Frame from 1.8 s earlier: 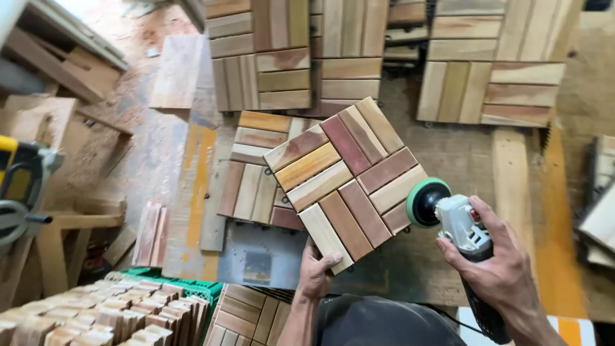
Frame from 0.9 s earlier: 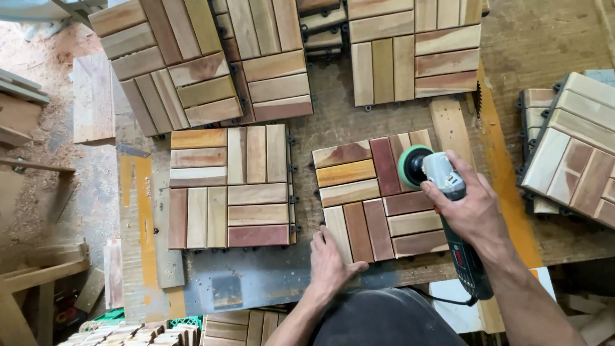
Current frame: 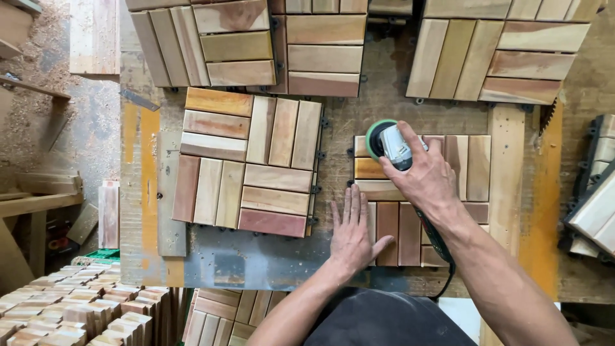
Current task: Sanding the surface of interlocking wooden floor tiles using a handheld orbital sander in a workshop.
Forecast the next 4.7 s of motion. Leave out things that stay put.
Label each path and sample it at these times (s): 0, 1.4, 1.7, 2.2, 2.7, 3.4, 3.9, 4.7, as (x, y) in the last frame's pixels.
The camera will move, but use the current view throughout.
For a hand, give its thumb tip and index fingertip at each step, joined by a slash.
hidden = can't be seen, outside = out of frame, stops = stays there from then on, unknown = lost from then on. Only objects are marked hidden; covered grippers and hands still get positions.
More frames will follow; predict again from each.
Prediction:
handheld sander with green pad: (404, 168) (429, 167) (447, 169) (473, 172) (442, 171) (395, 166) (391, 168) (443, 168)
left hand: (394, 240)/(364, 194) (389, 226)/(355, 184) (389, 228)/(356, 184) (388, 227)/(355, 184) (388, 228)/(355, 184) (383, 227)/(353, 186) stops
right hand: (382, 161)/(400, 124) (405, 158)/(426, 123) (424, 158)/(450, 124) (452, 160)/(484, 129) (421, 158)/(448, 125) (375, 160)/(393, 123) (371, 164)/(387, 126) (421, 158)/(447, 123)

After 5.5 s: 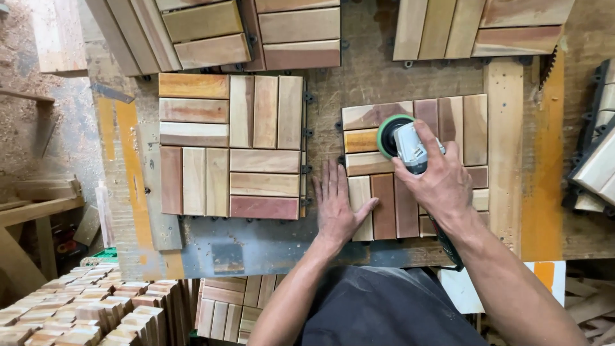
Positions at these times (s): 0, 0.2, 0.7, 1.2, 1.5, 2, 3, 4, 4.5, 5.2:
handheld sander with green pad: (419, 170) (393, 176) (381, 171) (420, 164) (456, 162) (471, 156) (380, 188) (449, 193) (396, 190) (428, 192)
left hand: (380, 201)/(341, 165) (380, 213)/(344, 179) (376, 216)/(344, 182) (378, 210)/(345, 174) (377, 209)/(345, 172) (376, 209)/(344, 169) (370, 221)/(327, 182) (371, 221)/(334, 179) (373, 226)/(327, 178) (377, 215)/(336, 169)
right hand: (397, 162)/(419, 123) (372, 168)/(389, 127) (358, 166)/(373, 124) (398, 158)/(419, 118) (432, 151)/(462, 113) (448, 137)/(479, 105) (353, 188)/(360, 151) (424, 186)/(451, 147) (370, 185)/(385, 147) (400, 184)/(419, 147)

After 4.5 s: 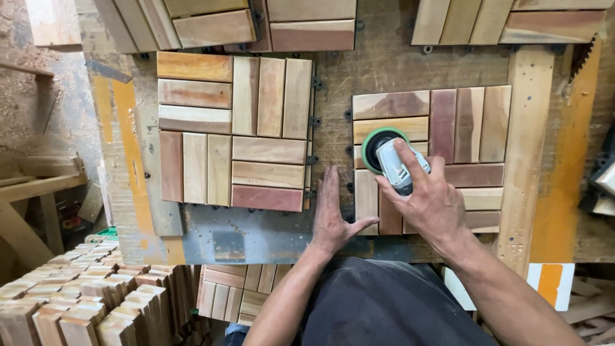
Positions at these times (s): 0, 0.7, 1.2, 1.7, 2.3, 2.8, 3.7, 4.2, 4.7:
handheld sander with green pad: (408, 187) (442, 191) (482, 197) (506, 185) (486, 136) (488, 134) (509, 194) (525, 127) (508, 169)
left hand: (381, 221)/(335, 171) (386, 211)/(345, 161) (395, 198)/(356, 149) (394, 195)/(357, 151) stops
right hand: (381, 180)/(399, 141) (413, 181)/(436, 142) (452, 188)/(484, 150) (475, 178)/(509, 136) (458, 131)/(487, 90) (458, 127)/(490, 83) (478, 190)/(511, 147) (496, 114)/(533, 77) (481, 159)/(515, 123)

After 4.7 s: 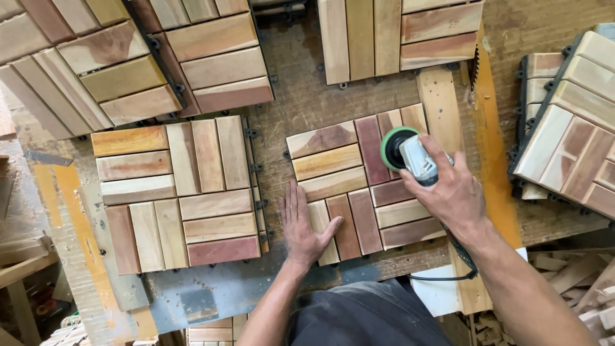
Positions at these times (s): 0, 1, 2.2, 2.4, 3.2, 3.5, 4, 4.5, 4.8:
handheld sander with green pad: (429, 181) (452, 163) (433, 170) (441, 162) (431, 147) (430, 145) (396, 153) (345, 163) (415, 143)
left hand: (343, 218)/(301, 186) (342, 218)/(301, 187) (422, 262)/(419, 234) (370, 215)/(363, 191) (340, 210)/(322, 180) (338, 211)/(322, 184) (331, 212)/(317, 190) (326, 219)/(296, 193) (331, 219)/(298, 189)
right hand: (404, 175)/(424, 138) (427, 153)/(454, 117) (408, 162)/(443, 126) (416, 153)/(448, 119) (401, 144)/(445, 106) (402, 133)/(443, 93) (366, 154)/(399, 112) (324, 168)/(343, 120) (390, 144)/(426, 106)

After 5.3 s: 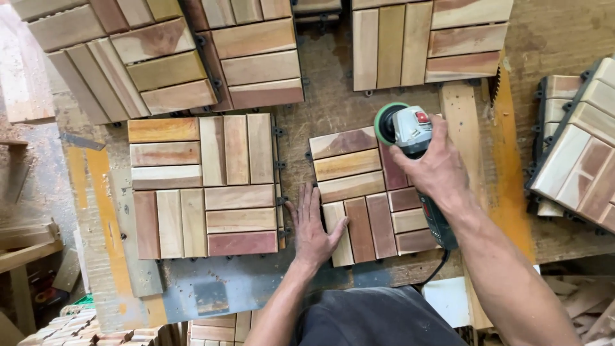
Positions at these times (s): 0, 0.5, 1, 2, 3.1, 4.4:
handheld sander with green pad: (417, 153) (349, 166) (386, 156) (411, 229) (363, 208) (396, 235)
left hand: (348, 219)/(317, 188) (348, 218)/(308, 188) (348, 220)/(311, 188) (342, 149)/(332, 131) (332, 135)/(334, 134) (348, 150)/(331, 132)
right hand: (392, 151)/(429, 118) (327, 166)/(352, 127) (364, 160)/(398, 129) (385, 232)/(420, 199) (343, 218)/(363, 176) (377, 248)/(403, 207)

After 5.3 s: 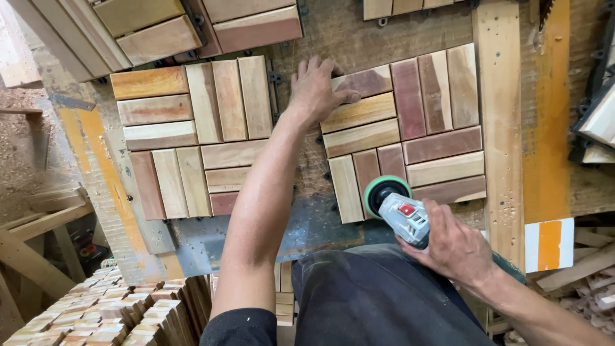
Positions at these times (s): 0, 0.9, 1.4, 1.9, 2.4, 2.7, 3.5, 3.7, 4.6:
handheld sander with green pad: (419, 234) (438, 180) (399, 216) (379, 179) (396, 228) (417, 223) (474, 213) (484, 231) (480, 233)
left hand: (360, 95)/(340, 75) (358, 96)/(339, 76) (354, 88)/(339, 72) (345, 85)/(343, 79) (342, 84)/(343, 81) (343, 82)/(341, 74) (386, 154)/(372, 113) (410, 208)/(396, 152) (394, 228)/(372, 164)
right hand: (400, 244)/(424, 203) (413, 189)/(453, 155) (381, 232)/(394, 181) (365, 199)/(379, 154) (381, 243)/(391, 195) (398, 238)/(418, 191) (447, 216)/(494, 188) (455, 234)/(506, 211) (456, 233)/(497, 212)

